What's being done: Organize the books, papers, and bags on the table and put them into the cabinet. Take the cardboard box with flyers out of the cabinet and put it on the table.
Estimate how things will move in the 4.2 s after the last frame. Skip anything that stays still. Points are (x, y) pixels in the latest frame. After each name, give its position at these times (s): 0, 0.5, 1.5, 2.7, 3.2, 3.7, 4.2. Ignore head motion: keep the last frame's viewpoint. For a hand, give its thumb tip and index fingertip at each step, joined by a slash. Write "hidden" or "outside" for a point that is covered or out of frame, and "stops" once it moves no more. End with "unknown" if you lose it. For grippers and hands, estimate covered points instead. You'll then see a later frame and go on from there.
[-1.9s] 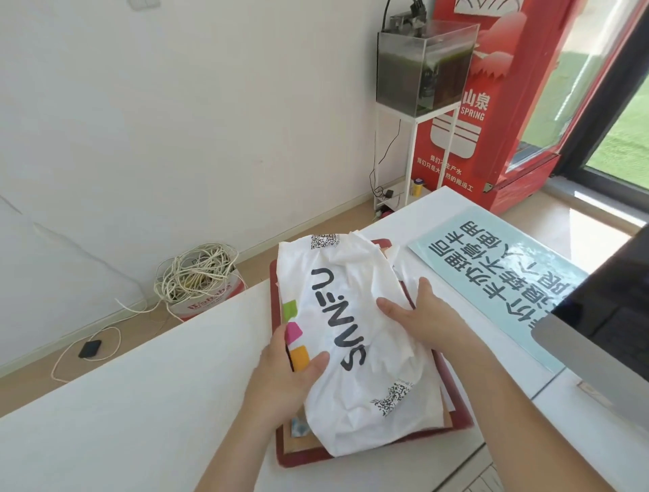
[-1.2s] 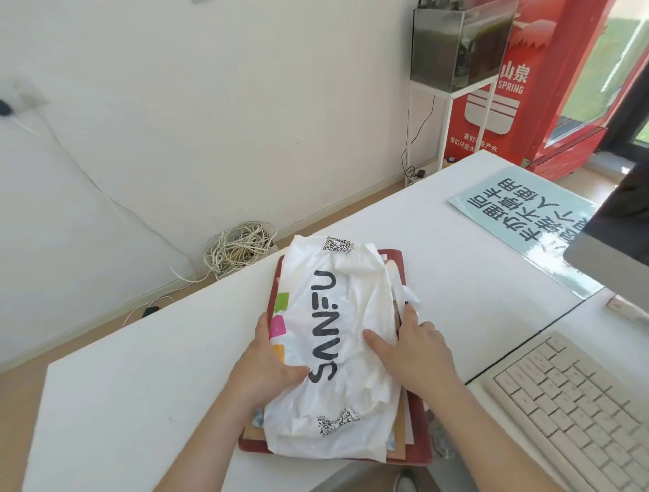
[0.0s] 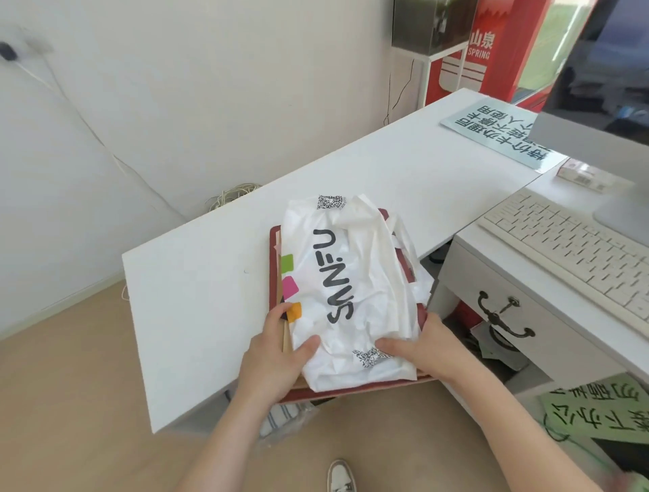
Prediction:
stack of red folders and papers with white SANFU bag: (348, 296) (464, 426) (346, 367) (318, 298) (321, 304) (319, 314) (319, 314)
left hand: (318, 335)/(295, 302) outside/(406, 451) (335, 398)/(308, 376) (335, 347)/(334, 321) (337, 347)/(328, 321) (357, 458)/(373, 453) (316, 421)/(308, 398)
right hand: (370, 343)/(408, 320) outside/(553, 462) (379, 391)/(392, 370) (352, 333)/(345, 310) (349, 346)/(336, 321) (408, 412)/(401, 405) (338, 414)/(339, 392)

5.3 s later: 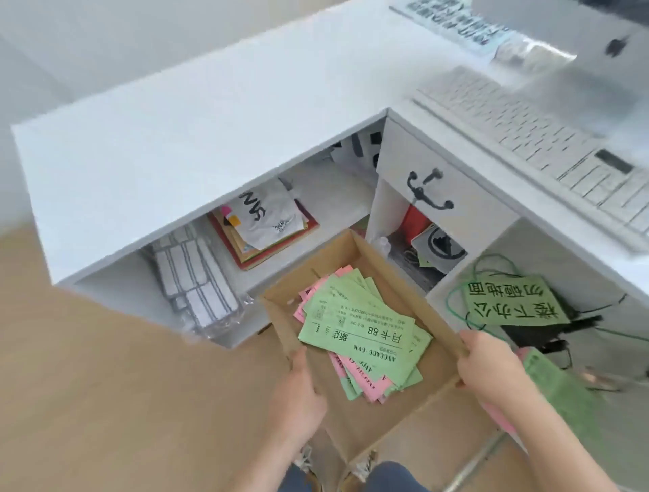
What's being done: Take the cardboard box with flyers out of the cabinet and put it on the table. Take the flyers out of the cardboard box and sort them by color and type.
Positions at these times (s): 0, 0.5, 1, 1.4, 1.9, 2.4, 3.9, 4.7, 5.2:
open cardboard box: (363, 340) (434, 168) (308, 73) (304, 32) (303, 22) (329, 13) stops
mixed pile of pink and green flyers: (360, 333) (425, 163) (292, 67) (292, 25) (302, 9) outside (327, 18) (200, 86) (183, 133)
bunch of green flyers: (360, 327) (418, 157) (295, 65) (298, 27) (303, 6) outside (325, 7) (194, 69) (172, 115)
left hand: (310, 387)/(300, 341) (327, 202)/(341, 162) (290, 141)/(292, 147) (312, 78)/(309, 84) (291, 21)/(292, 37) outside (311, 16)/(316, 18) (147, 92)/(156, 62) (202, 35)/(211, 22)
right hand: (472, 365)/(452, 363) (629, 215)/(588, 216) (412, 73)/(417, 70) (363, 60)/(384, 33) (383, 2)/(370, 18) (354, 5)/outside outside (244, 34)/(213, 23) (290, 11)/outside

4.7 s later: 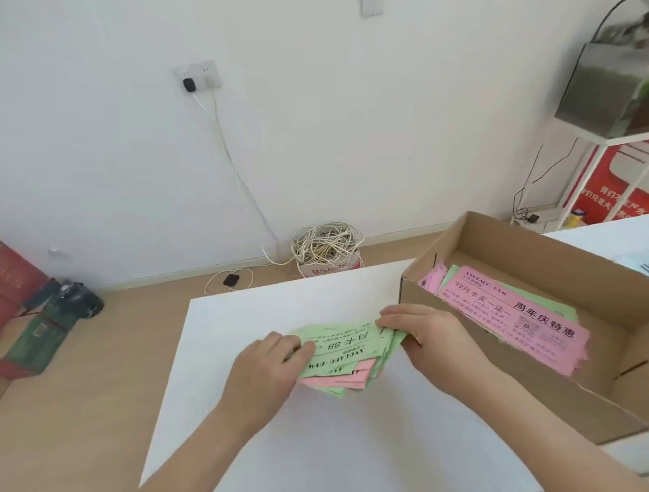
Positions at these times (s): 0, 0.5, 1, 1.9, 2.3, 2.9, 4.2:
open cardboard box: (537, 320) (537, 320) (578, 303) (515, 291) stops
mixed pile of pink and green flyers: (343, 355) (309, 383) (309, 383) (328, 379) (343, 393) (339, 390) (338, 393)
bunch of green flyers: (343, 345) (305, 372) (305, 372) (322, 366) (340, 392) (329, 387) (328, 383)
left hand: (288, 369)/(308, 345) (362, 353)/(376, 335) (480, 306)/(492, 260) (302, 422)/(309, 391) (332, 383)/(342, 349) (292, 425)/(294, 410) (282, 383)/(292, 384)
right hand: (409, 341)/(379, 326) (476, 346)/(468, 315) (562, 359)/(546, 328) (332, 395)/(369, 372) (322, 434)/(327, 412) (353, 428)/(367, 396) (360, 407)/(352, 407)

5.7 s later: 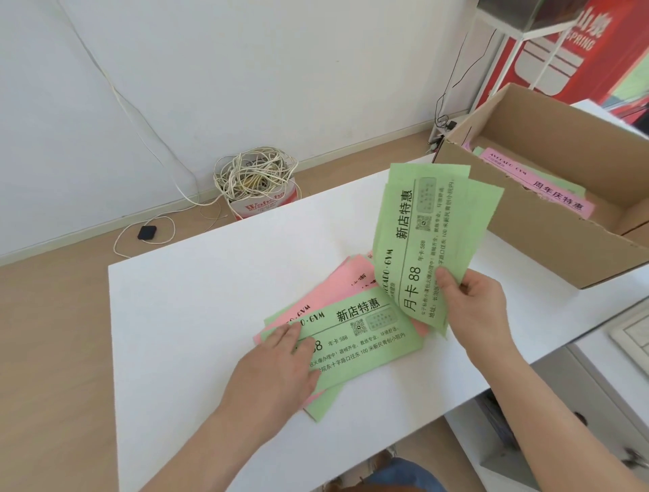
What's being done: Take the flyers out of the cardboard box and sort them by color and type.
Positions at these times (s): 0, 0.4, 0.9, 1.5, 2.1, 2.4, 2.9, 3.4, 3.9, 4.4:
bunch of green flyers: (428, 243) (370, 285) (404, 270) (476, 245) (445, 254) (421, 264) (424, 252) (392, 262) (383, 256) (380, 259)
left hand: (320, 395)/(303, 371) (322, 404)/(297, 397) (260, 412)/(289, 385) (364, 341)/(356, 283) (334, 334)/(327, 296) (308, 328)/(327, 317) (314, 324)/(322, 293) (306, 343)/(330, 307) (303, 340)/(320, 323) (304, 339)/(326, 320)
right hand: (437, 268)/(427, 279) (395, 312)/(390, 311) (414, 284)/(401, 289) (509, 260)/(500, 269) (457, 288)/(465, 313) (438, 293)/(428, 271) (414, 286)/(435, 235) (383, 283)/(385, 257) (389, 282)/(380, 275) (379, 289)/(379, 265)

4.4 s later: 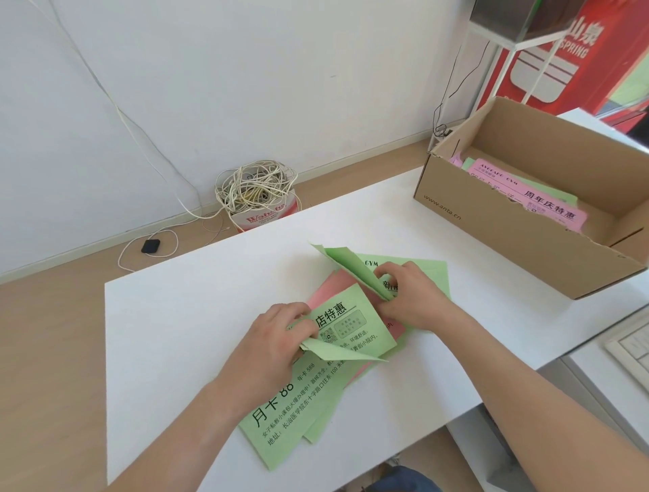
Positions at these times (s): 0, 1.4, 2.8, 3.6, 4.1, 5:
bunch of green flyers: (370, 272) (335, 339) (348, 345) (226, 294) (191, 300) (186, 310)
left hand: (295, 354)/(315, 335) (330, 319)/(338, 259) (296, 385)/(261, 330) (169, 323)/(164, 304) (149, 319)/(132, 314) (158, 331)/(141, 328)
right hand: (370, 302)/(370, 278) (396, 317)/(362, 285) (416, 324)/(401, 296) (302, 277)/(287, 245) (229, 288)/(240, 238) (255, 285)/(232, 254)

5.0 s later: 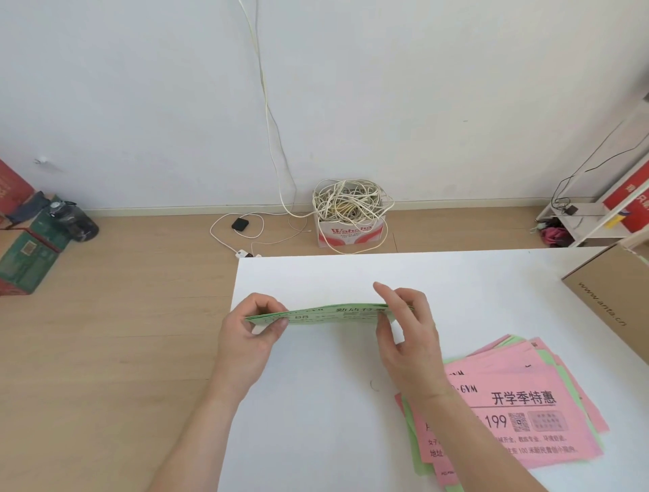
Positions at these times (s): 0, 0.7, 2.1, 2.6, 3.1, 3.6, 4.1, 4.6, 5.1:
bunch of green flyers: (319, 314) (317, 298) (300, 289) stops
pink flyer: (507, 416) (507, 416) (507, 416) (489, 411) (511, 423) (537, 424) (552, 426) (567, 458) (537, 380)
left hand: (285, 323)/(282, 318) (259, 316)/(258, 295) (262, 319)/(248, 287) outside/(463, 423) (470, 464)/(479, 457) (519, 457)/(494, 399) (521, 473)/(496, 436) outside/(571, 429) (496, 387)/(547, 358)
right hand: (387, 316)/(381, 279) (371, 302)/(371, 264) (359, 313)/(373, 267) (523, 464)/(523, 394) (575, 456)/(542, 422) (592, 437)/(573, 436) (608, 456)/(607, 462) (644, 463)/(636, 465) (624, 456)/(625, 413)

